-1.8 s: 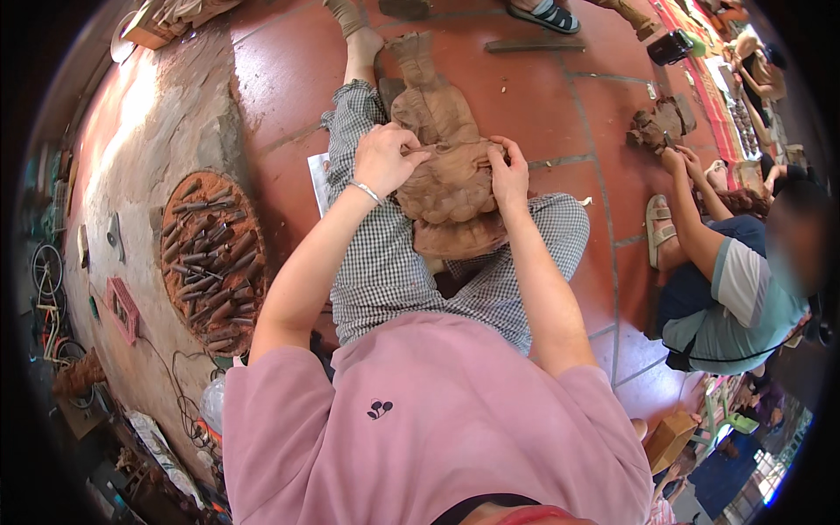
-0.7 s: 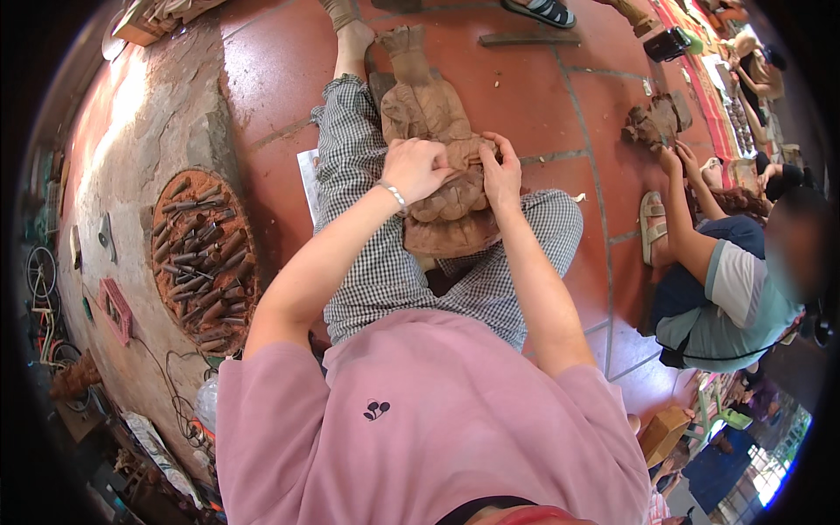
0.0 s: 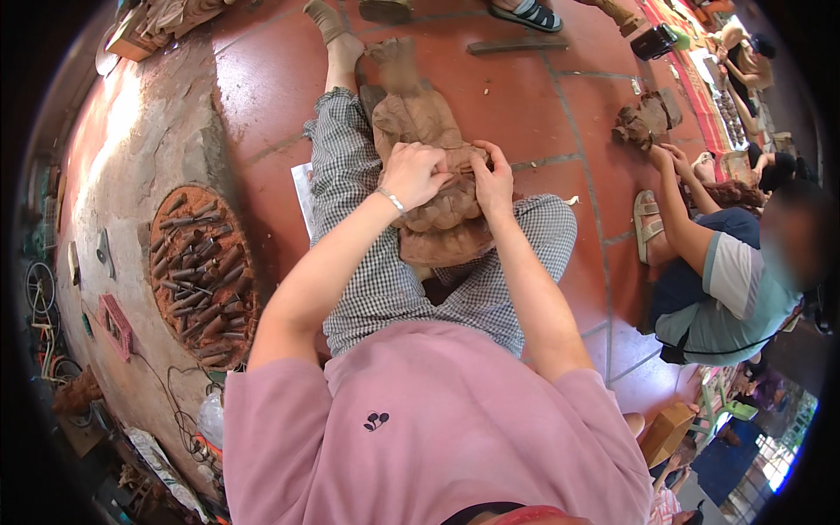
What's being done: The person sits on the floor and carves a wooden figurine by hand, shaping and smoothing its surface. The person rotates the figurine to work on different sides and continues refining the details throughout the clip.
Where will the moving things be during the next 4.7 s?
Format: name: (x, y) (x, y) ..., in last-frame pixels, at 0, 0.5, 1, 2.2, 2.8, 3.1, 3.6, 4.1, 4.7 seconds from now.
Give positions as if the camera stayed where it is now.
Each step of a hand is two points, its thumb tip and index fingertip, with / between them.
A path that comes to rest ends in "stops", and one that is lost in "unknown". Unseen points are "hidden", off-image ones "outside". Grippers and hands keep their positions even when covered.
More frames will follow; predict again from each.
small piece of sandpaper: (453, 172) (443, 175) (427, 180) (418, 174) (439, 173) (418, 182) (442, 183) (428, 184) (433, 183)
left hand: (446, 178)/(433, 176) (440, 181)/(430, 174) (428, 186)/(419, 177) (412, 171)/(416, 159) (401, 133)/(388, 113) (404, 136)/(393, 111) (396, 138)/(394, 112) (404, 143)/(398, 109) (402, 145)/(358, 108)
right hand: (475, 156)/(477, 147) (474, 157)/(477, 147) (471, 157)/(475, 148) (422, 206)/(427, 184) (447, 181)/(447, 177) (434, 188)/(431, 184) (446, 187)/(440, 182) (437, 191)/(433, 183) (440, 189)/(431, 183)

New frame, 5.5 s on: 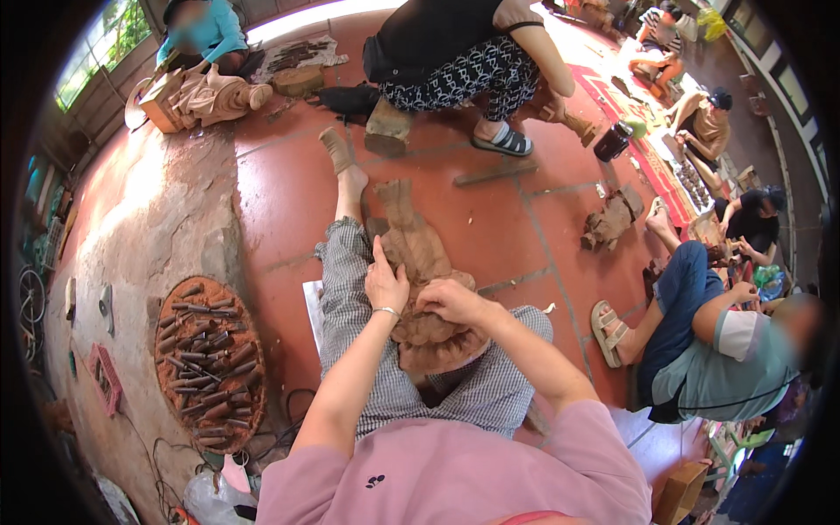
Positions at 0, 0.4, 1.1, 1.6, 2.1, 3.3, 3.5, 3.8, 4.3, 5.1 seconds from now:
small piece of sandpaper: (416, 310) (422, 306) (434, 305) (437, 297) (418, 306) (452, 279) (450, 278) (459, 276) (421, 268) (433, 279)
left hand: (401, 268)/(372, 237) (400, 267)/(370, 238) (389, 257)/(372, 246) (383, 257)/(376, 247) (389, 257)/(376, 247) (429, 297)/(415, 262) (433, 291)/(413, 260) (425, 297)/(410, 268) (419, 273)/(413, 267) (424, 291)/(419, 290)
right hand: (428, 310)/(423, 308) (437, 308)/(431, 305) (445, 305)/(439, 299) (445, 306)/(438, 303) (428, 310)/(423, 306) (455, 286)/(463, 284) (456, 285)/(465, 284) (460, 281)/(463, 279) (427, 285)/(428, 269) (447, 279)/(450, 273)

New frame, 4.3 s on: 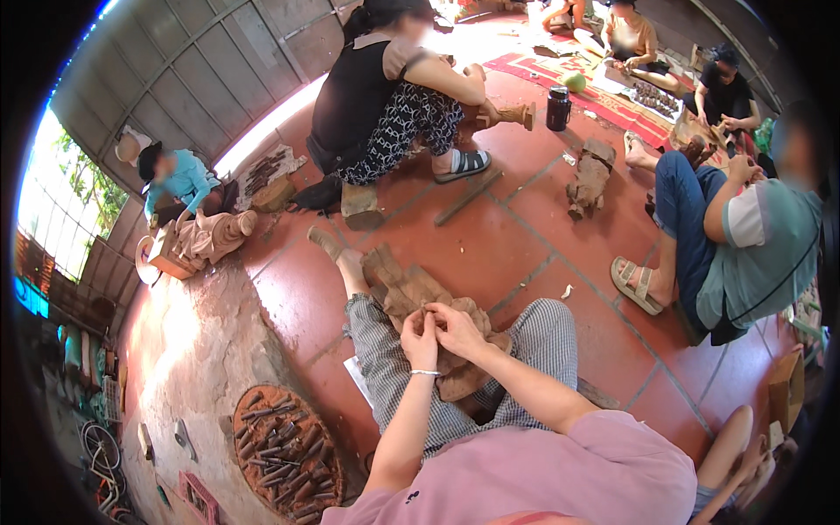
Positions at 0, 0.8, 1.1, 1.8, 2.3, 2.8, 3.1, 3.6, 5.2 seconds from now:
carved wooden figurine: (425, 304) (426, 317) (436, 317) (442, 304) (433, 310) stops
small piece of sandpaper: (427, 308) (443, 313) (451, 307) (454, 305) (457, 303) (455, 302) (455, 304) (453, 305) (452, 311)
left hand: (428, 313)/(423, 311) (441, 327)/(436, 328) (445, 318)/(441, 318) (449, 300)/(444, 300) (455, 315)/(450, 311) (455, 316)/(451, 310) (454, 314)/(450, 310) (449, 319)/(446, 318) (451, 318)/(447, 319)
right hand: (434, 321)/(431, 307) (454, 309)/(455, 302) (463, 299)/(463, 296) (460, 291)/(460, 281) (460, 297)/(462, 288) (459, 300)/(462, 292) (457, 302)/(460, 294) (459, 304)/(460, 296) (460, 307)/(459, 302)

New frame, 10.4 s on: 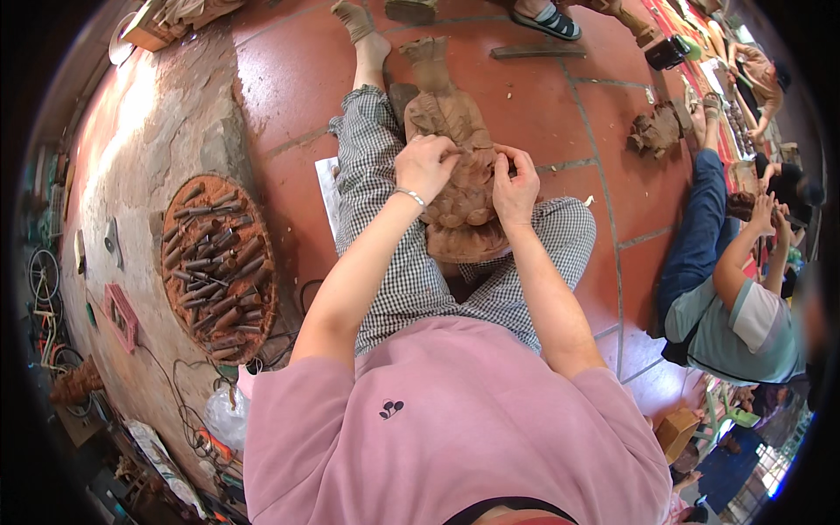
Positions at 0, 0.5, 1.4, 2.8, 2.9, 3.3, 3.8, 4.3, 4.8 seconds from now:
carved wooden figurine: (454, 151) (452, 166) (470, 145) (458, 156) (458, 159) (452, 155) (458, 153) stops
left hand: (452, 155)/(448, 151) (459, 155)/(455, 151) (489, 143)/(482, 139) (458, 137)/(452, 138) (455, 140)/(449, 141) (449, 141)/(443, 143) stops
right hand: (501, 155)/(500, 151) (502, 152)/(500, 148) (534, 139)/(531, 140) (527, 153)/(522, 148) (543, 158)/(536, 150) (589, 129)/(578, 121) unknown

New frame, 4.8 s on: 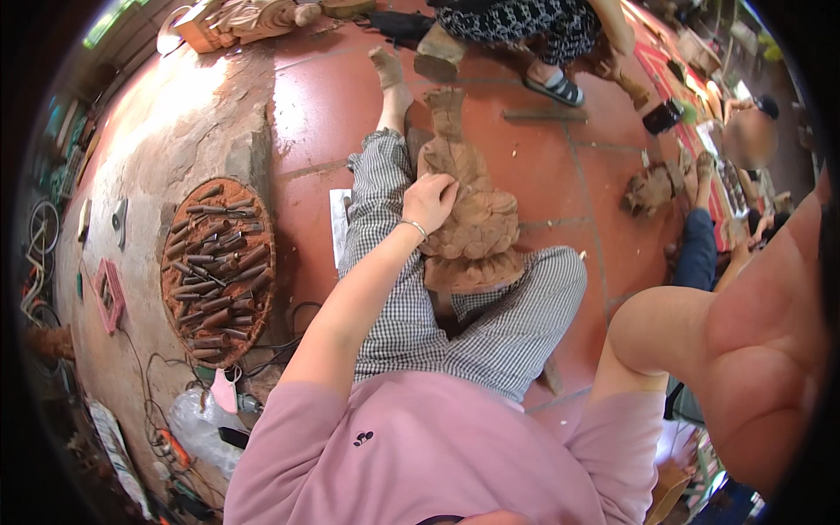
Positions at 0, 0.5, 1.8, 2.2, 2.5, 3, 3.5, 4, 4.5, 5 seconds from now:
small piece of sandpaper: hidden (461, 210) (470, 197) (443, 206) (461, 209) (461, 208) (472, 203) (475, 198) (467, 204) (467, 202)
left hand: (453, 186)/(449, 187) (459, 209)/(453, 204) (467, 196)/(461, 195) (440, 208)/(433, 205) (456, 209)/(451, 202) (458, 212)/(451, 205) (468, 205)/(463, 204) (471, 197)/(469, 196) (461, 207)/(459, 203) (458, 205)/(458, 200)

